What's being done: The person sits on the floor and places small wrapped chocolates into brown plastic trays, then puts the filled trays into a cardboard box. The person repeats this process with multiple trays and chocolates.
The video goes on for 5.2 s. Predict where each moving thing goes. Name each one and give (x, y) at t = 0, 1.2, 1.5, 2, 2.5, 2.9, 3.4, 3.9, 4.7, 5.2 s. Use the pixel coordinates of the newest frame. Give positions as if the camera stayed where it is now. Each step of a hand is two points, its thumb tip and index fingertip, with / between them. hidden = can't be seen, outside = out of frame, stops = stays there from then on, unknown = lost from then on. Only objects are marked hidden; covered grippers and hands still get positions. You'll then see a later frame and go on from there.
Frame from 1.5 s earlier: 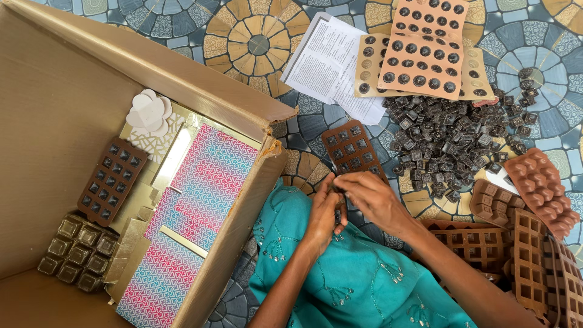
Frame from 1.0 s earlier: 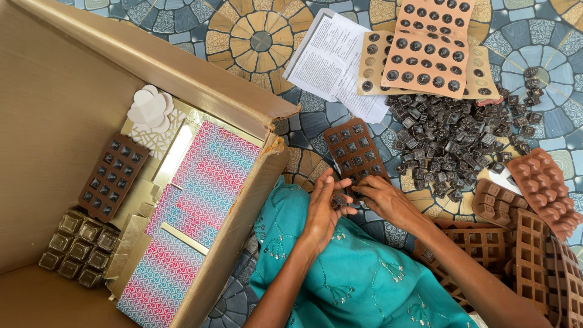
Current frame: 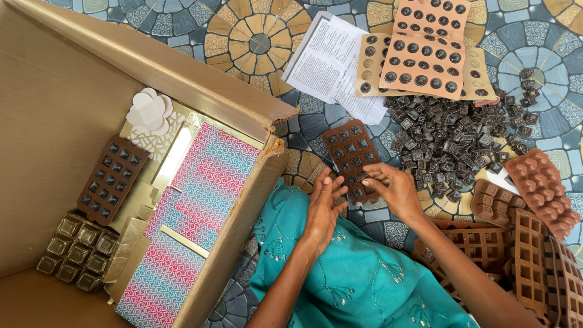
small dark chocolate: (361, 176) (371, 186) stops
handful of dark chocolates: hidden hidden hidden (405, 158) (400, 163) (334, 202) (335, 201) (335, 201) (339, 202) (406, 163)
small dark chocolate: hidden hidden hidden hidden hidden (361, 170) (378, 182) stops
left hand: (326, 179)/(330, 168) (324, 180)/(328, 169) (323, 180)/(327, 169) (322, 181)/(328, 169) (322, 180)/(330, 171) (325, 180)/(338, 184) (325, 179)/(339, 183) (324, 179)/(340, 182) (327, 181)/(344, 181) (322, 180)/(340, 173)
right hand: (365, 183)/(364, 169) (370, 189)/(373, 188) (389, 170)/(394, 157) (400, 172)/(400, 156) (396, 172)/(392, 160) (366, 177)/(356, 174) (381, 189)/(385, 184) (383, 189)/(382, 184) (370, 184)/(360, 185) (404, 148)/(400, 153)

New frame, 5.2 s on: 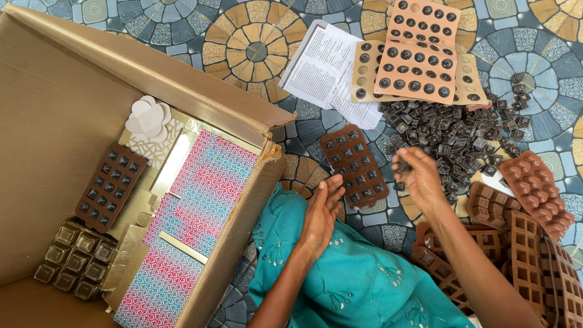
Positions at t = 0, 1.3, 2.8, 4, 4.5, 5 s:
brown chocolate tray: (354, 167) (364, 165) (111, 168) (104, 169) (102, 170) (109, 170)
left hand: (321, 183)/(339, 177) (359, 218)/(351, 193) (88, 210)/(93, 211) (120, 209)/(81, 196) (124, 208)/(79, 197) (115, 199)/(74, 188)
right hand: (402, 152)/(397, 157) (384, 151)/(380, 133) (115, 148)/(109, 131) (109, 160)/(92, 138) (110, 161)/(91, 139) (92, 162)/(91, 154)

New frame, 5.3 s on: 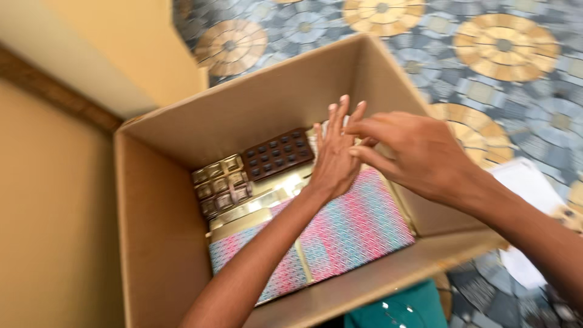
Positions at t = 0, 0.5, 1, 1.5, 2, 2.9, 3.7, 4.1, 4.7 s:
brown chocolate tray: hidden hidden hidden outside outside (551, 295) (531, 277) (539, 279) (539, 279)
left hand: (371, 138)/(358, 105) (550, 282)/(546, 282) (519, 276)/(495, 266) (517, 268)/(495, 257) (520, 272)/(497, 260) (518, 271)/(488, 258) stops
right hand: (362, 153)/(355, 132) outside outside outside outside outside (497, 299)/(501, 275) outside outside

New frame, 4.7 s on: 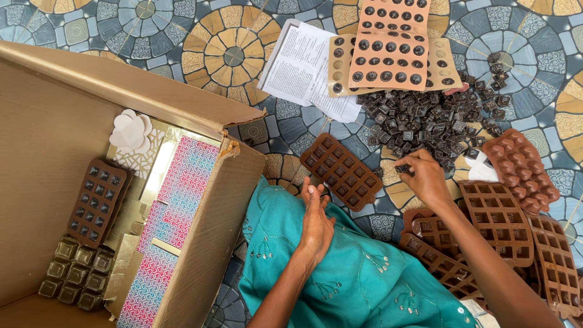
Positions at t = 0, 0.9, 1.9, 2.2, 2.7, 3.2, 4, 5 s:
handful of dark chocolates: (403, 169) (333, 199) (332, 199) (331, 200) (331, 200) (330, 199) (338, 208) (336, 209)
small dark chocolate: hidden hidden hidden hidden hidden hidden (337, 175) (329, 139)
left hand: (309, 189)/(307, 179) (321, 190)/(331, 183) (315, 189)/(331, 181) (315, 188)/(331, 182) (315, 189)/(330, 182) (313, 190)/(328, 181) (339, 206)/(328, 181) (340, 204)/(329, 179)
right hand: (398, 178)/(396, 165) (343, 145)/(341, 138) (339, 138)/(339, 133) (339, 134)/(343, 137) (348, 139)/(341, 132) (349, 150)/(339, 135) (344, 180)/(335, 166) (332, 152)/(325, 138)

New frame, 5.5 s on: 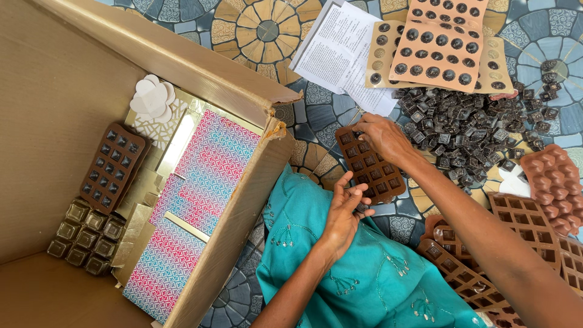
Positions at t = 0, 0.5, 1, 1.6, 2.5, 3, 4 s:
small dark chocolate: hidden hidden (353, 149) (345, 138) stops
left hand: (357, 190)/(351, 172) (321, 181)/(337, 170) (324, 180)/(332, 168) (326, 181)/(334, 168) (324, 180)/(333, 166) (325, 180)/(334, 167) (328, 178)/(345, 168)
right hand: (364, 138)/(355, 129) (353, 164)/(353, 157) (357, 154)/(356, 144) (349, 137)/(351, 132) (363, 142)/(361, 129) (398, 118)/(401, 95) (366, 182)/(367, 169)

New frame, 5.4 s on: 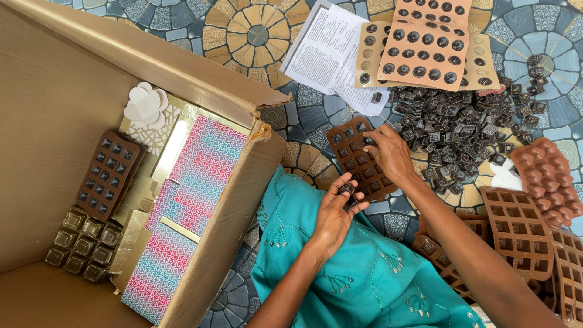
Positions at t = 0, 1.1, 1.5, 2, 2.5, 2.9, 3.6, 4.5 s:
handful of dark chocolates: (348, 195) (350, 199) (350, 200) (348, 201) (347, 194) (350, 153) hidden (342, 150)
small dark chocolate: hidden (370, 153) (357, 145) stops
left hand: (347, 192)/(351, 176) (346, 184)/(345, 173) (343, 183)/(345, 172) (333, 180)/(343, 171) (325, 179)/(334, 168) stops
right hand: (366, 151)/(366, 134) (370, 161)/(367, 149) (360, 147)/(362, 139) (358, 148)/(361, 141) (347, 198)/(347, 187) (345, 160)/(349, 148) (343, 166)/(344, 147) (372, 153)/(377, 131)

